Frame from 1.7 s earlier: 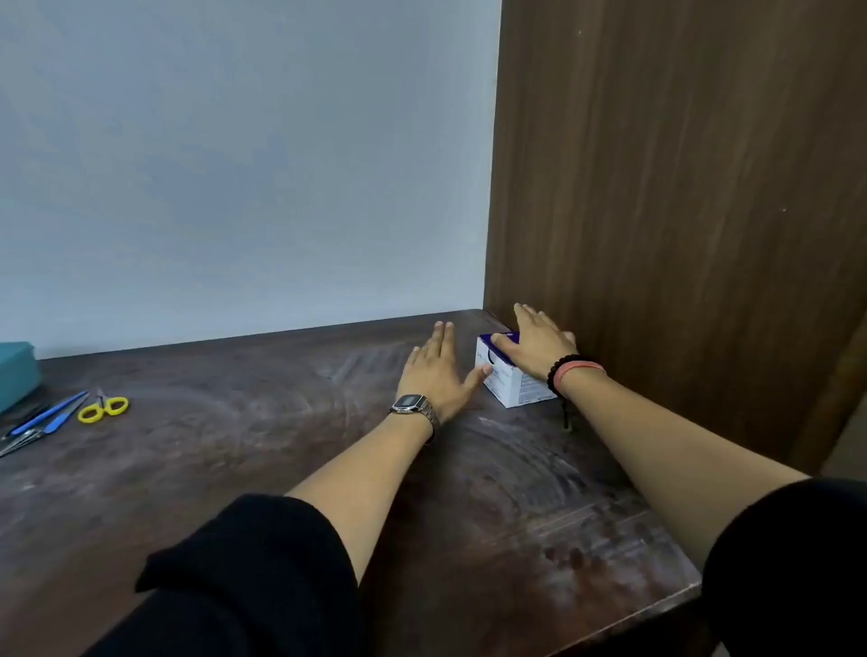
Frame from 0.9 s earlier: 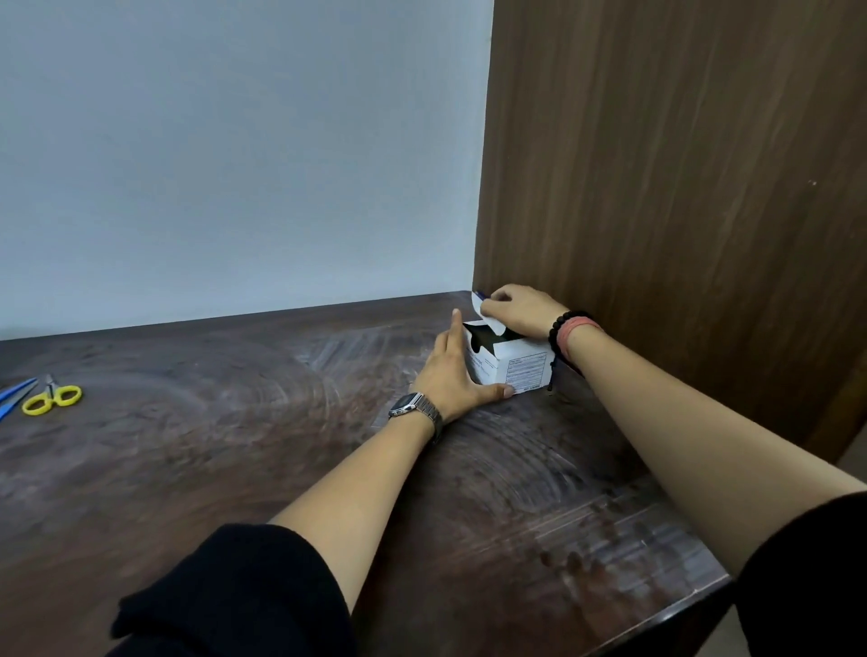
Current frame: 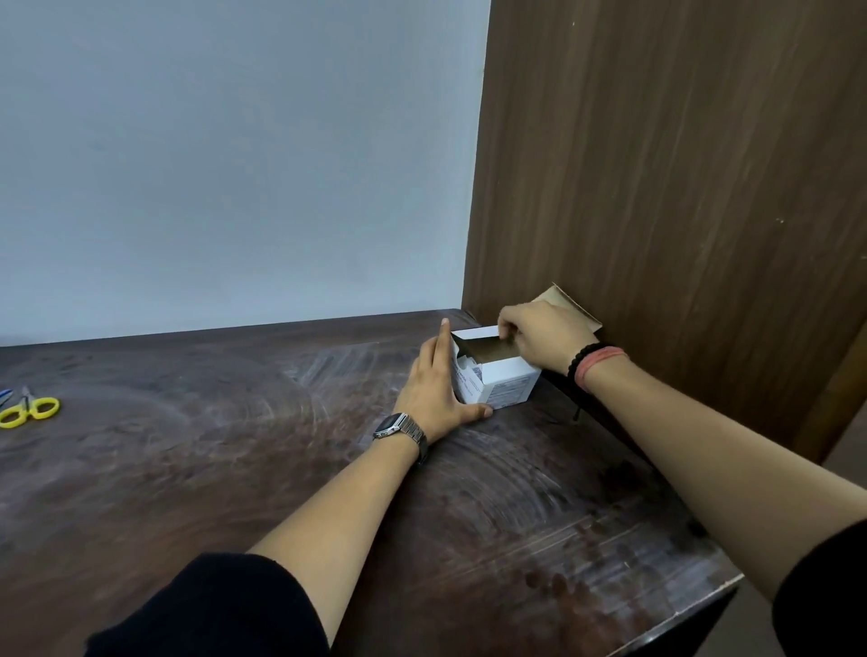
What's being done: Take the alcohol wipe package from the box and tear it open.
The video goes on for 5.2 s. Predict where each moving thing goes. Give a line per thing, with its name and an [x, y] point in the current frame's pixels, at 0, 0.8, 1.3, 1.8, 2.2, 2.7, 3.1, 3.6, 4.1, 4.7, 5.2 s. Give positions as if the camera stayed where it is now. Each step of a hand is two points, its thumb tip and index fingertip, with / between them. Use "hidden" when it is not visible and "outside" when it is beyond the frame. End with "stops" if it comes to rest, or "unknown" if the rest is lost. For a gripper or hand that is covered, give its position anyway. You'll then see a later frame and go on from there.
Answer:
white cardboard box: [497, 368] [497, 368] [496, 368] [495, 370] [496, 374] [495, 374] [457, 374] stops
printed alcohol wipe packet: hidden hidden hidden [497, 364] [498, 342] [473, 315] [389, 320] [210, 358] [166, 369] [178, 375] [181, 384]
left hand: [494, 413]/[444, 316] [494, 412]/[445, 315] [493, 411]/[449, 317] [494, 411]/[447, 317] [501, 407]/[446, 326] [494, 378]/[436, 313] [378, 359]/[355, 327] [200, 372]/[189, 351] [156, 376]/[149, 374] [156, 379]/[167, 369] [161, 380]/[165, 385]
right hand: [525, 328]/[504, 335] [511, 374]/[485, 374] [508, 365]/[507, 365] [517, 348]/[512, 342] [504, 335]/[499, 331] [478, 310]/[475, 310] [401, 319]/[397, 308] [238, 361]/[241, 347] [191, 368]/[197, 360] [210, 379]/[203, 369] [211, 384]/[204, 374]

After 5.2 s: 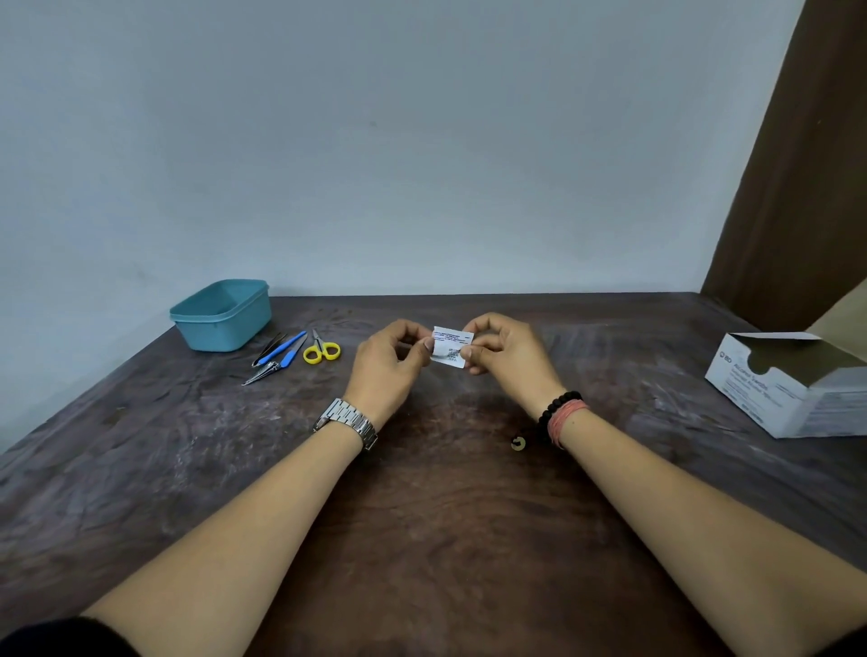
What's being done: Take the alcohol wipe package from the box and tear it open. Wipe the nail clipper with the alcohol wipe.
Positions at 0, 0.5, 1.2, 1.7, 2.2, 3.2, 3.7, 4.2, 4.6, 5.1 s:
printed alcohol wipe packet: [451, 347] [456, 339] [400, 355] [189, 426] [171, 431] [134, 441] stops
small white alcohol wipe: hidden [457, 352] [441, 352] [419, 364] [420, 372] [434, 368] [441, 345] [443, 352] [452, 357] [432, 365]
metal nail clipper: [261, 374] [261, 374] [261, 374] [261, 374] [261, 374] [408, 349] [438, 351] [445, 352] [452, 358] [431, 369]
left hand: [428, 340]/[432, 344] [441, 346]/[441, 351] [390, 357]/[390, 349] [178, 413]/[190, 410] [198, 397]/[203, 390] [409, 346]/[403, 353] [429, 351]/[433, 349] [439, 346]/[444, 342] [443, 342]/[453, 339] [429, 343]/[430, 337]
right hand: [464, 349]/[464, 339] [470, 346]/[475, 337] [447, 346]/[446, 350] [429, 359]/[430, 357] [426, 372]/[417, 365] [440, 370]/[436, 368] [442, 354]/[439, 348] [441, 353]/[440, 356] [450, 363]/[450, 370] [434, 367]/[426, 378]

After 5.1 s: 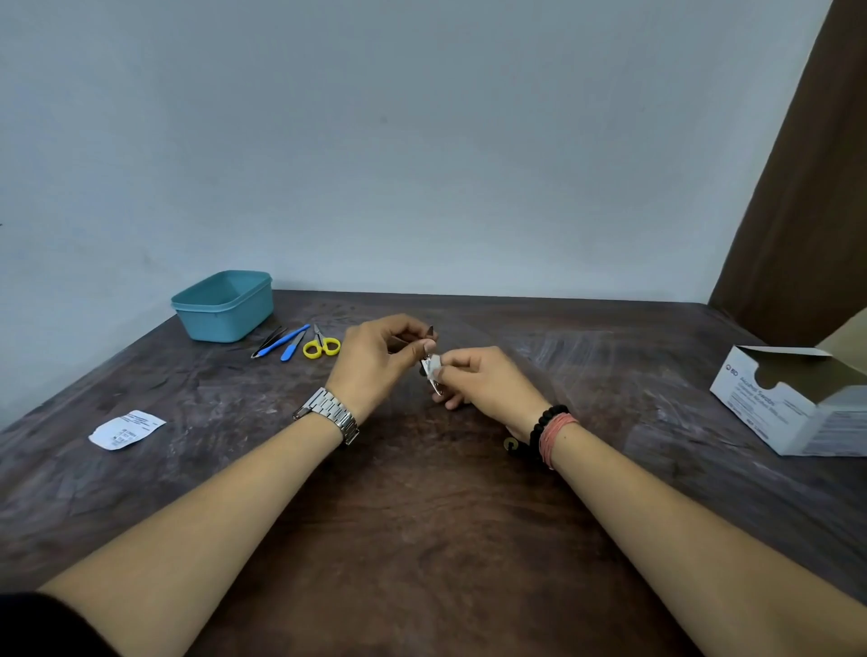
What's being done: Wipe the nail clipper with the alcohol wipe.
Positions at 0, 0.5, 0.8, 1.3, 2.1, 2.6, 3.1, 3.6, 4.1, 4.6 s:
metal nail clipper: [431, 370] [436, 369] [427, 358] [421, 356] [434, 364] [435, 357] [432, 368] [428, 358] [428, 355] [417, 354]
left hand: [430, 343]/[431, 338] [431, 343]/[431, 339] [424, 338]/[426, 335] [418, 337]/[417, 334] [424, 339]/[423, 333] [419, 334]/[420, 328] [432, 338]/[433, 332] [425, 333]/[424, 328] [428, 336]/[427, 333] [418, 331]/[410, 341]
right hand: [434, 368]/[425, 378] [431, 366]/[433, 366] [432, 368]/[435, 361] [430, 368]/[434, 367] [430, 356]/[426, 365] [434, 354]/[424, 355] [429, 354]/[421, 362] [427, 360]/[416, 378] [432, 356]/[414, 371] [431, 367]/[424, 374]

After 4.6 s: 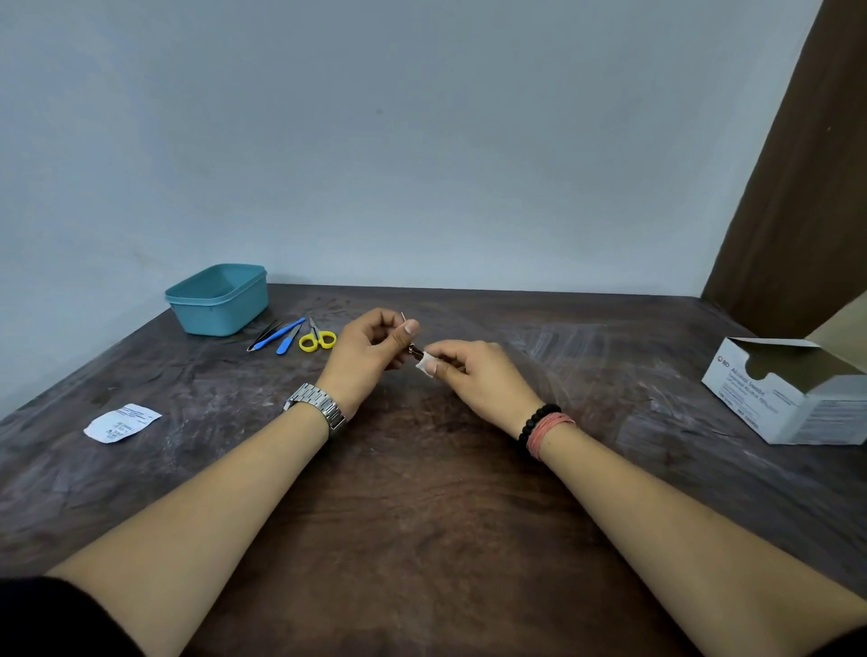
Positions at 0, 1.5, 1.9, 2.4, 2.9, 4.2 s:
small white alcohol wipe: [427, 364] [428, 367] [432, 357] [437, 348] [433, 347] [433, 356]
left hand: [414, 324]/[407, 333] [424, 337]/[427, 335] [417, 332]/[416, 338] [408, 326]/[410, 331] stops
right hand: [427, 360]/[420, 367] [428, 361]/[434, 366] [432, 353]/[425, 350] [435, 352]/[431, 342] [436, 351]/[433, 344] [434, 355]/[432, 354]

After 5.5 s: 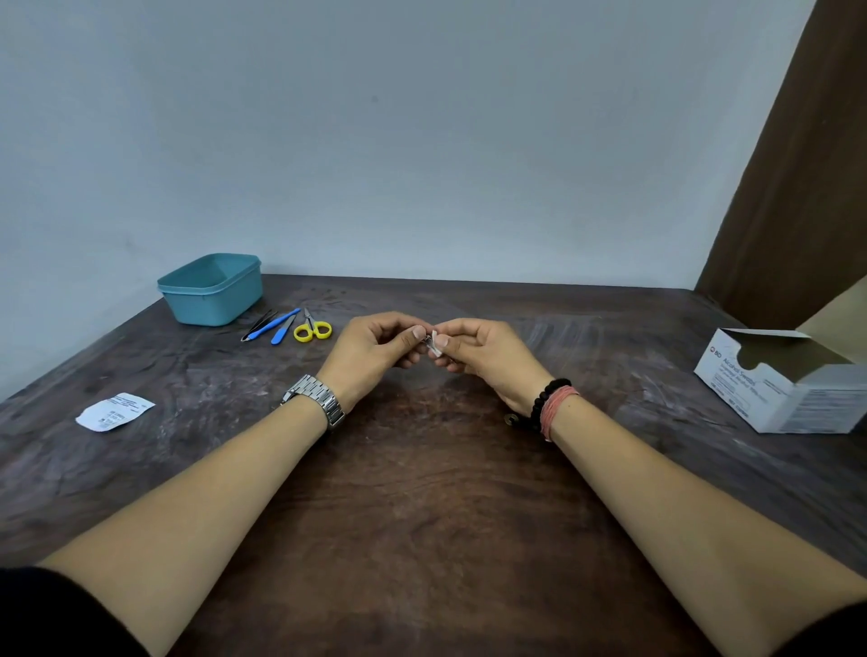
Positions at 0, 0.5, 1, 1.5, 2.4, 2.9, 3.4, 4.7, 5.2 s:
small white alcohol wipe: [438, 344] [436, 344] [429, 357] [425, 358] [424, 359] [423, 358] [430, 342] [431, 343] [442, 320]
metal nail clipper: [429, 339] [428, 351] [426, 364] [421, 343] [417, 339] [415, 337] [426, 332] [422, 322] [428, 316]
left hand: [420, 331]/[430, 331] [428, 332]/[430, 342] [428, 339]/[422, 336] [423, 331]/[417, 332] [419, 321]/[410, 322] [415, 319]/[412, 318] [417, 326]/[418, 319] [425, 327]/[424, 299] [430, 333]/[420, 280]
right hand: [435, 340]/[429, 334] [435, 346]/[432, 334] [424, 354]/[426, 331] [426, 352]/[422, 338] [424, 349]/[419, 354] [423, 350]/[417, 360] [428, 335]/[424, 333] [431, 334]/[433, 326] [449, 313]/[445, 305]

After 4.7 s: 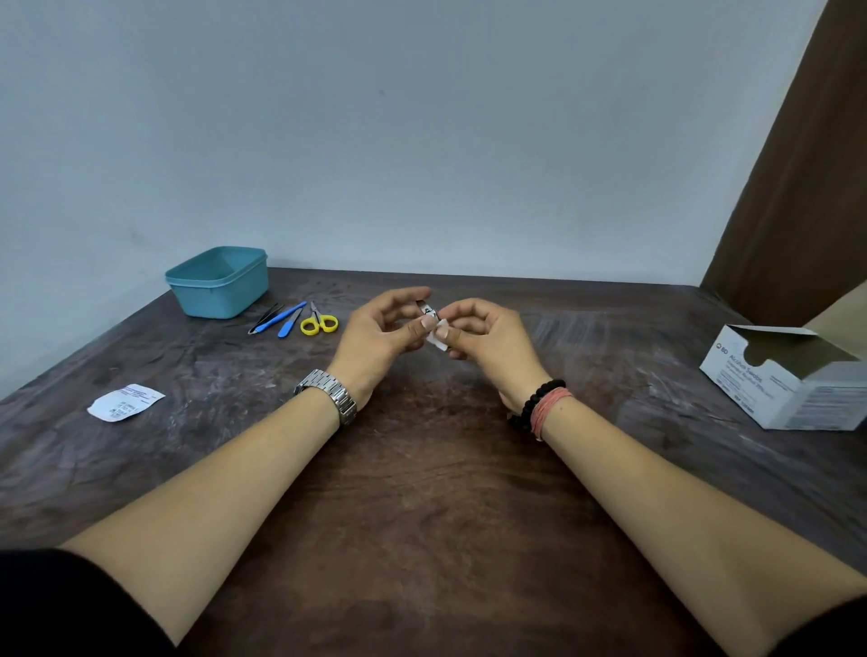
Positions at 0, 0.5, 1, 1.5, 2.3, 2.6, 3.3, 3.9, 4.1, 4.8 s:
small white alcohol wipe: [438, 337] [449, 314] [450, 317] [448, 317] [454, 318] [457, 318] [457, 317] [462, 326] [457, 328] [446, 309]
metal nail clipper: [429, 316] [436, 310] [446, 322] [447, 327] [449, 334] [452, 335] [450, 332] [436, 319] [433, 314] [440, 331]
left hand: [432, 321]/[431, 293] [437, 327]/[427, 275] [442, 334]/[437, 282] [444, 335]/[433, 308] [444, 340]/[421, 331] [447, 342]/[427, 331] [445, 337]/[433, 329] [430, 328]/[441, 303] [424, 322]/[434, 306] [441, 326]/[436, 310]
right hand: [438, 328]/[440, 320] [456, 307]/[452, 300] [455, 313]/[458, 311] [450, 319]/[448, 314] [454, 318]/[459, 303] [457, 317]/[464, 299] [456, 318]/[463, 299] [458, 322]/[457, 307] [455, 323]/[456, 310] [449, 317]/[456, 293]

